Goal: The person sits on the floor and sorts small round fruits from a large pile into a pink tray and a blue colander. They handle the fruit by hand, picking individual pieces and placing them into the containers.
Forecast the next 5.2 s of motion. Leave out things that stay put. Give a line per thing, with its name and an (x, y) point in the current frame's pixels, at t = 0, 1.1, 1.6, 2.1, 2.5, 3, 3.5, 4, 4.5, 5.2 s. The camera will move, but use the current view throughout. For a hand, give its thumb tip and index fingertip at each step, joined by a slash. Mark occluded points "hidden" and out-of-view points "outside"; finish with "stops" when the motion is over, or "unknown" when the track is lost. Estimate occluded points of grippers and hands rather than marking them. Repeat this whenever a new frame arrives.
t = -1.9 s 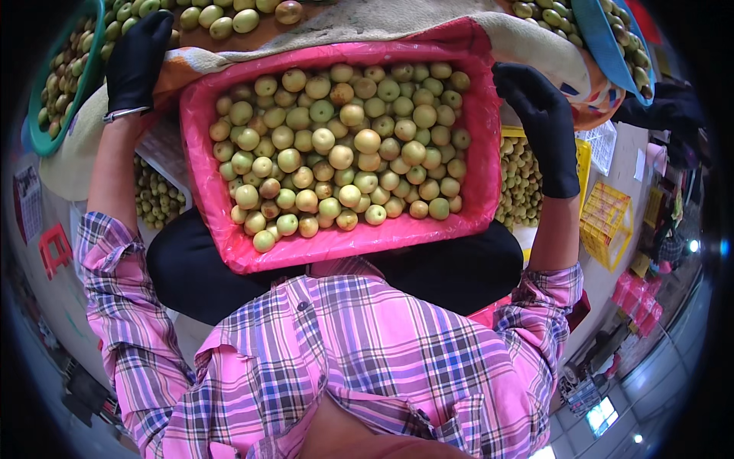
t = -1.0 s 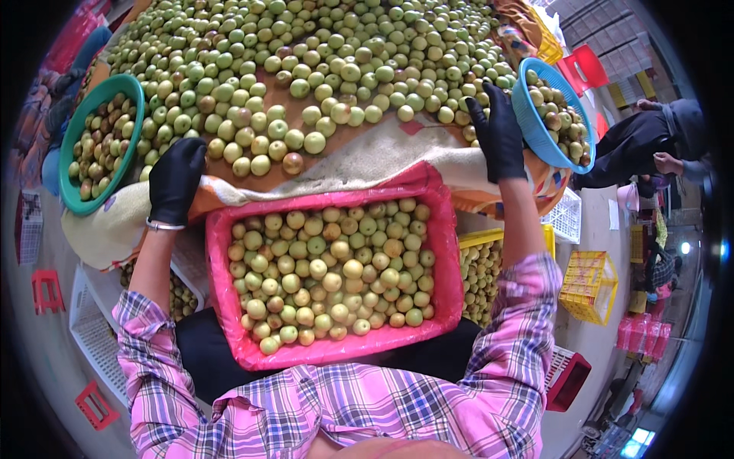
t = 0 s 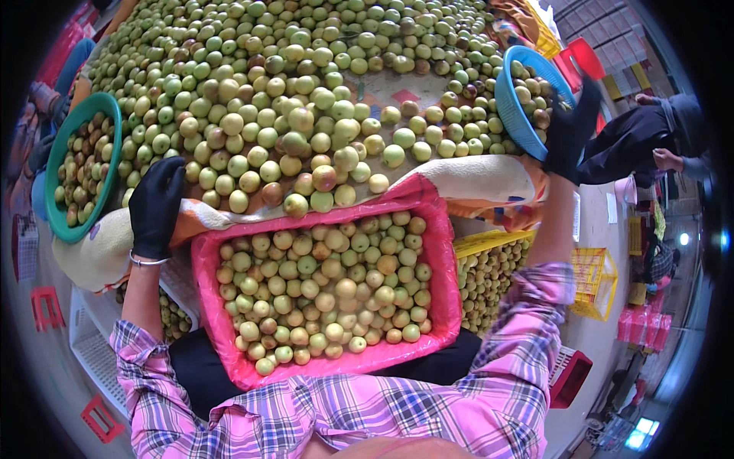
handful of yellow-green fruits: hidden hidden hidden hidden hidden hidden hidden (375, 132) (338, 178) (373, 140)
right hand: (553, 90)/(583, 74) (413, 69)/(419, 62) (354, 75)/(363, 68) (413, 67)/(419, 60) (416, 53)/(416, 37) (520, 45)/(526, 34) (389, 117)/(387, 98) (369, 140)/(368, 122) (334, 193)/(320, 161) (365, 146)/(360, 118)

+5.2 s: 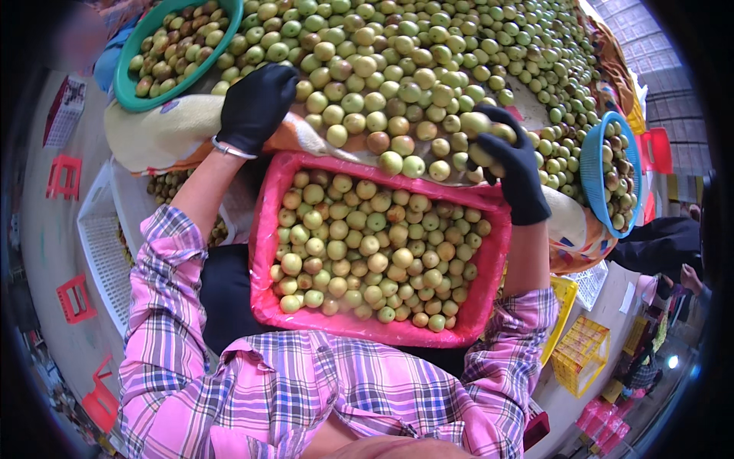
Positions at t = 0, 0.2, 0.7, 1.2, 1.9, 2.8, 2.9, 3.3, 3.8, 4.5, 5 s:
red-blushed green fruit: (341, 69) (341, 69) (341, 69) (341, 69) (341, 69) (341, 69) (341, 69) (341, 69) (341, 69) (362, 50) (364, 49)
handful of yellow-green fruits: (486, 138) (632, 180) hidden hidden hidden hidden hidden hidden hidden hidden hidden
handful of reddish-yellow fruits: hidden hidden hidden hidden hidden hidden hidden hidden hidden (447, 54) (406, 88)
left hand: (294, 80)/(291, 75) (296, 81)/(293, 75) (290, 84)/(290, 75) (299, 85)/(299, 77) (285, 54)/(297, 47) (265, 48)/(276, 35) (267, 49)/(277, 37) (283, 56)/(293, 43) (307, 71)/(316, 55) (358, 66)/(374, 39) (365, 66)/(382, 28)
right hand: (480, 140)/(480, 114) (607, 182)/(622, 160) (629, 166)/(632, 159) (482, 87)/(480, 83) (306, 120)/(290, 102) (401, 46)/(416, 45) (412, 52)/(418, 44) (480, 44)/(470, 35) (470, 44)/(468, 31) (436, 49)/(440, 34) (403, 81)/(395, 54)

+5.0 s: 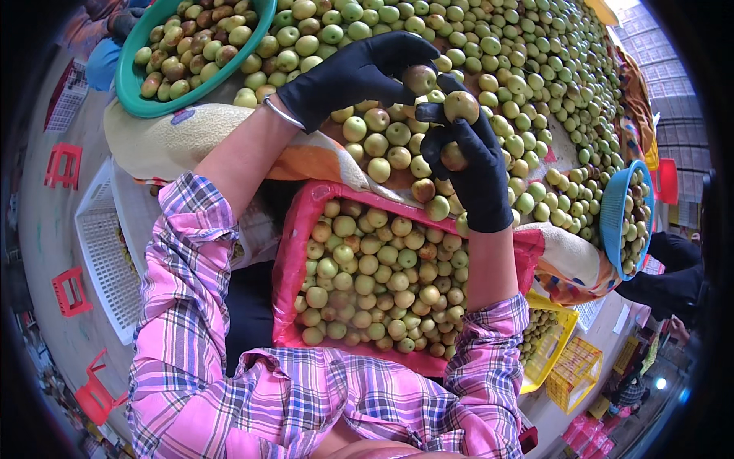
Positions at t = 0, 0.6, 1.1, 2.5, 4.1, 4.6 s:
red-blushed green fruit: (420, 79) (469, 92) (663, 238) hidden hidden hidden
handful of reddish-yellow fruits: (458, 129) (443, 123) hidden hidden hidden hidden
left hand: (418, 98)/(440, 57) (412, 114)/(441, 83) (376, 66)/(390, 53) (414, 105)/(422, 85) (375, 128)/(372, 92) (417, 203)/(442, 163)
right hand: (458, 122)/(448, 86) (456, 94)/(455, 74) (657, 232)/(669, 230) (659, 225)/(662, 224) (509, 139)/(525, 123) (475, 201)/(481, 170)

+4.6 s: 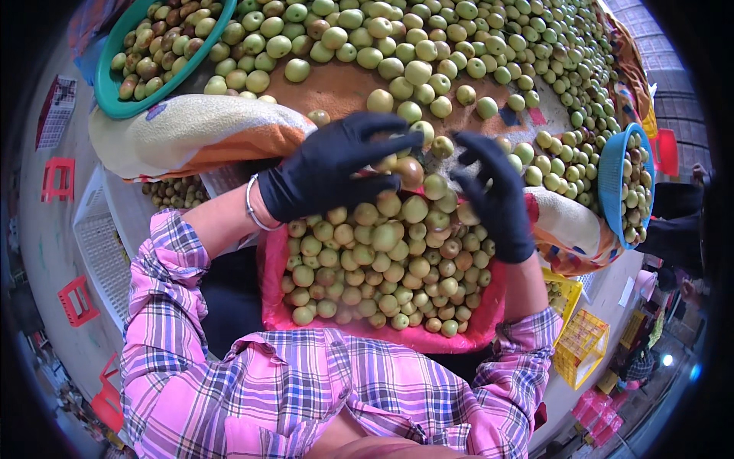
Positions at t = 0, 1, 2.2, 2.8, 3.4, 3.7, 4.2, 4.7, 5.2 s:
pink plastic-lined tray: (388, 257) (388, 257) (388, 257) (388, 257) (421, 202) (417, 203) (407, 198) (415, 203) (415, 203)
left hand: (392, 166)/(416, 123) (407, 128)/(427, 111) (371, 228)/(379, 214) (418, 266)/(418, 261) (379, 122)/(380, 106) (394, 142)/(401, 129) (378, 200)/(383, 197) (399, 153)/(412, 133) (408, 181)/(428, 159)
right hand: (459, 163)/(464, 129) (443, 138)/(437, 114) (431, 105)/(439, 96) (330, 100)/(331, 94) (519, 171)/(532, 145) (512, 207)/(520, 187) (514, 209)/(522, 191) (410, 177)/(409, 153) (471, 235)/(480, 211)

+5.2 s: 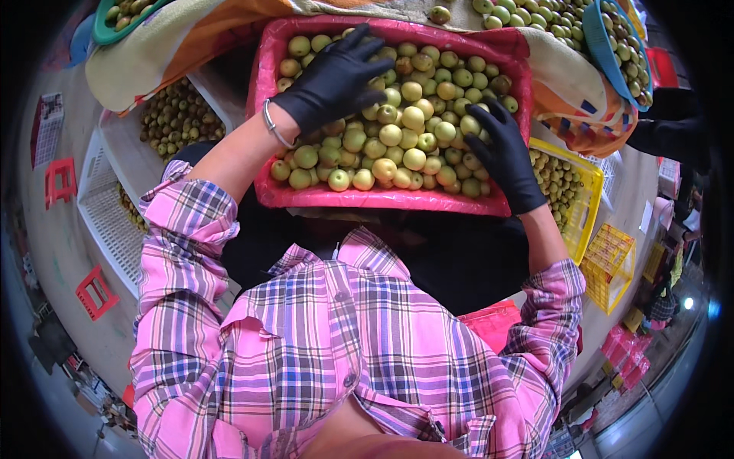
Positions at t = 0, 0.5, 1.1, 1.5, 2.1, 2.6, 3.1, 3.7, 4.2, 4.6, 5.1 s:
brown blemished fruit: (500, 85) (500, 85) (500, 85) (481, 118) (395, 91) (285, 77) hidden hidden hidden hidden hidden
left hand: (379, 91)/(393, 62) (334, 160)/(361, 143) (374, 141)/(393, 128) (373, 126)/(383, 122) (291, 26)/(297, 10) outside (333, 142)/(338, 131) (336, 102)/(332, 97) (372, 45)/(358, 46) (364, 49)/(366, 33) (369, 68)/(375, 48)
right hand: (469, 138)/(470, 107) (485, 163)/(483, 133) (528, 137)/(533, 120) (489, 128)/(493, 108) (497, 81)/(497, 66) (309, 71)/(302, 47) (459, 110)/(456, 89) (415, 78)/(419, 52) (512, 95)/(513, 76) (519, 102)/(522, 86) (531, 104)/(533, 89)

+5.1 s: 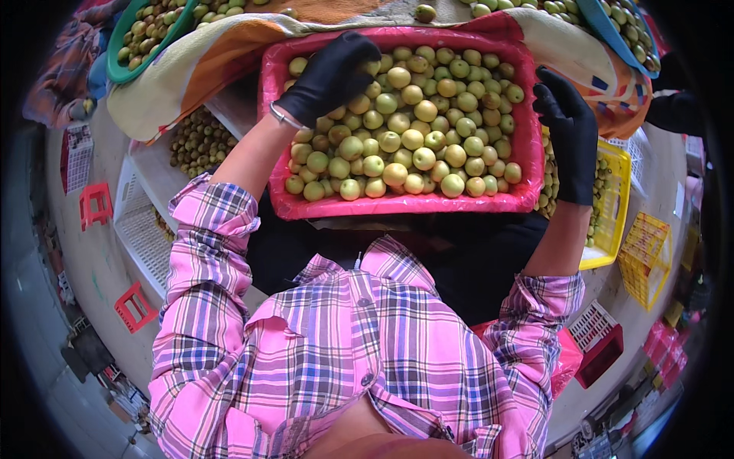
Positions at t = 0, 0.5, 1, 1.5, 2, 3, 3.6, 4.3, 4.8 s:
left hand: (373, 76)/(375, 56) (348, 53)/(354, 42) (299, 22)/(300, 8) outside outside (263, 21)/outside (240, 23)/outside (268, 18)/outside (265, 22)/outside
right hand: (538, 88)/(538, 73) (484, 102)/(489, 86) (498, 74)/(505, 51) (393, 39)/(395, 18) (349, 48)/(347, 43) (532, 5)/(549, 3) outside outside outside

